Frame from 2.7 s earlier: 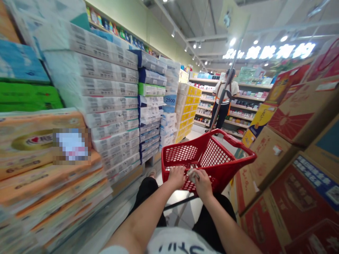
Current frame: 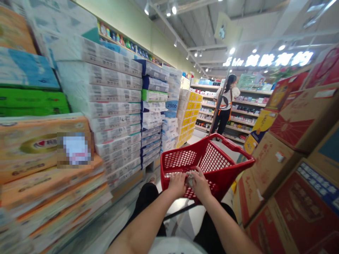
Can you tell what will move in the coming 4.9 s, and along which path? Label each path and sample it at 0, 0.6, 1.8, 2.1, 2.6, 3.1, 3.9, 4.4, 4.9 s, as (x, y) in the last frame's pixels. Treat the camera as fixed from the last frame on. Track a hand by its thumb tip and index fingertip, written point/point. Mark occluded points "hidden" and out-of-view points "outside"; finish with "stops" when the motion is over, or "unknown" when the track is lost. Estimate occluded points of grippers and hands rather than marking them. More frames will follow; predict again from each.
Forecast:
crumpled grayish cleaning cloth: (191, 179) (195, 177) (195, 177) (196, 177) (195, 176) (197, 177) (200, 179) (198, 186) (195, 179)
left hand: (186, 184)/(186, 176) (185, 183)/(185, 175) (182, 180)/(181, 174) (185, 181)/(185, 174) (186, 181)/(185, 173) (187, 182)/(186, 174) (198, 178)/(194, 177) (194, 178)/(190, 175) (189, 179)/(189, 175)
right hand: (194, 178)/(189, 173) (199, 176)/(194, 171) (199, 175)/(195, 170) (198, 175)/(193, 171) (200, 177)/(195, 171) (201, 177)/(197, 171) (204, 183)/(200, 174) (201, 186)/(198, 181) (200, 184)/(196, 180)

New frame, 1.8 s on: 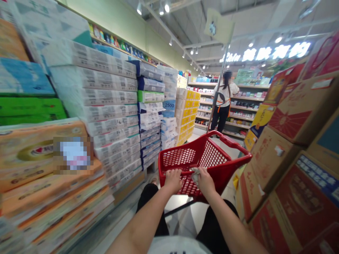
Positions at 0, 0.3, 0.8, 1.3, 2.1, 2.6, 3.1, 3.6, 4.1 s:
crumpled grayish cleaning cloth: (195, 175) (196, 175) (196, 174) (197, 175) (200, 177) (199, 184) (196, 177) stops
left hand: (183, 179)/(181, 172) (186, 180)/(185, 172) (186, 180)/(186, 172) (187, 181)/(186, 173) (198, 176)/(194, 175) (194, 176)/(191, 173) (189, 178)/(189, 173) stops
right hand: (199, 173)/(194, 168) (198, 173)/(193, 170) (200, 174)/(195, 169) (201, 175)/(197, 169) (204, 180)/(200, 172) (202, 183)/(199, 178) (201, 182)/(197, 178) (201, 180)/(198, 173) (200, 180)/(196, 176)

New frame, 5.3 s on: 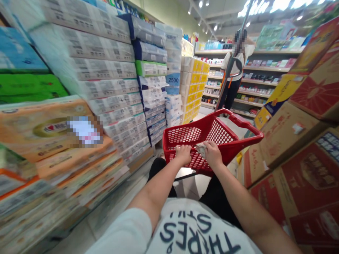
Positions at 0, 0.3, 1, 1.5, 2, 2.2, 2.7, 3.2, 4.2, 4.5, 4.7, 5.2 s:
right hand: (205, 149)/(200, 145) (206, 150)/(202, 146) (209, 147)/(205, 143) (207, 149)/(202, 145) (208, 150)/(203, 144) (211, 148)/(206, 144) (206, 152)/(203, 150) (205, 153)/(201, 147) (211, 149)/(207, 145) (207, 151)/(202, 146) (206, 151)/(202, 146) (212, 151)/(208, 147)

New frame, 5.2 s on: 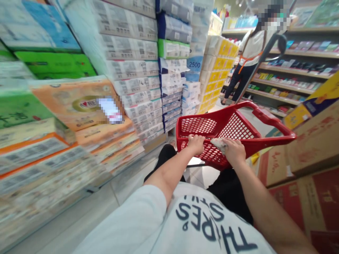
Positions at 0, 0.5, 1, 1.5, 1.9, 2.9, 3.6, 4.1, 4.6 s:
small red shopping cart: (220, 134) (219, 133) (217, 132) (212, 132) (208, 133) (204, 129) (212, 132) stops
crumpled grayish cleaning cloth: (218, 144) (228, 143) (222, 140) (216, 137) (214, 140) (191, 133) (196, 138) (199, 136) (210, 139)
left hand: (203, 145)/(204, 140) (201, 144)/(202, 139) (196, 140)/(198, 136) (194, 136)/(196, 127) (209, 142)/(215, 134) (187, 135)/(189, 131) (196, 139)/(195, 134) (198, 138)/(197, 133) (207, 142)/(207, 137)
right hand: (228, 144)/(224, 140) (236, 143)/(232, 138) (230, 140)/(226, 137) (224, 136)/(221, 134) (218, 136)/(217, 128) (215, 134)/(217, 135) (217, 133)/(222, 137) (218, 134)/(223, 137) (219, 134)/(225, 137)

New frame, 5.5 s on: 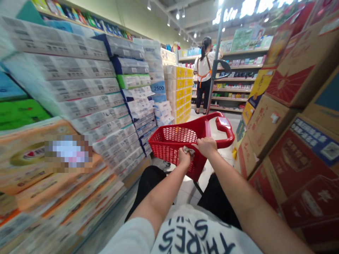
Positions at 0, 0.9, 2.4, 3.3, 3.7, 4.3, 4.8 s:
crumpled grayish cleaning cloth: (188, 151) (186, 144) (186, 146) (191, 146) (194, 146) (190, 146) (192, 149)
left hand: (187, 151)/(185, 149) (185, 146)/(185, 140) (187, 148)/(189, 143) (188, 150)/(192, 143) stops

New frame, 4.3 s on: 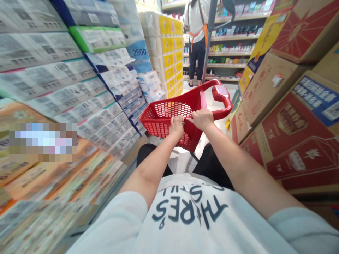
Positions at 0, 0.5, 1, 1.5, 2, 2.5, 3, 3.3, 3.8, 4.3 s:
small red shopping cart: (183, 114) (183, 114) (182, 116) (183, 116) (181, 117) (187, 117) (190, 119) (189, 116) stops
crumpled grayish cleaning cloth: (183, 121) (185, 124) (179, 122) (187, 121) (180, 125) (182, 123) (186, 125) (187, 124) (188, 121) (194, 120)
left hand: (181, 125)/(183, 115) (180, 126)/(184, 115) (180, 125)/(181, 116) (183, 125)/(185, 117) (179, 124)/(181, 119) (180, 123)/(182, 116) (184, 125)/(187, 119) (187, 127)/(192, 117) (186, 125)/(188, 114) (194, 116)/(195, 118)
right hand: (188, 118)/(195, 117) (188, 118)/(195, 117) (188, 119)/(195, 118) (188, 119)/(195, 117) (187, 120)/(193, 121) (194, 115)/(197, 117) (192, 116)/(194, 119) (195, 116)/(192, 118) (199, 115)/(193, 116) (198, 116)/(197, 114)

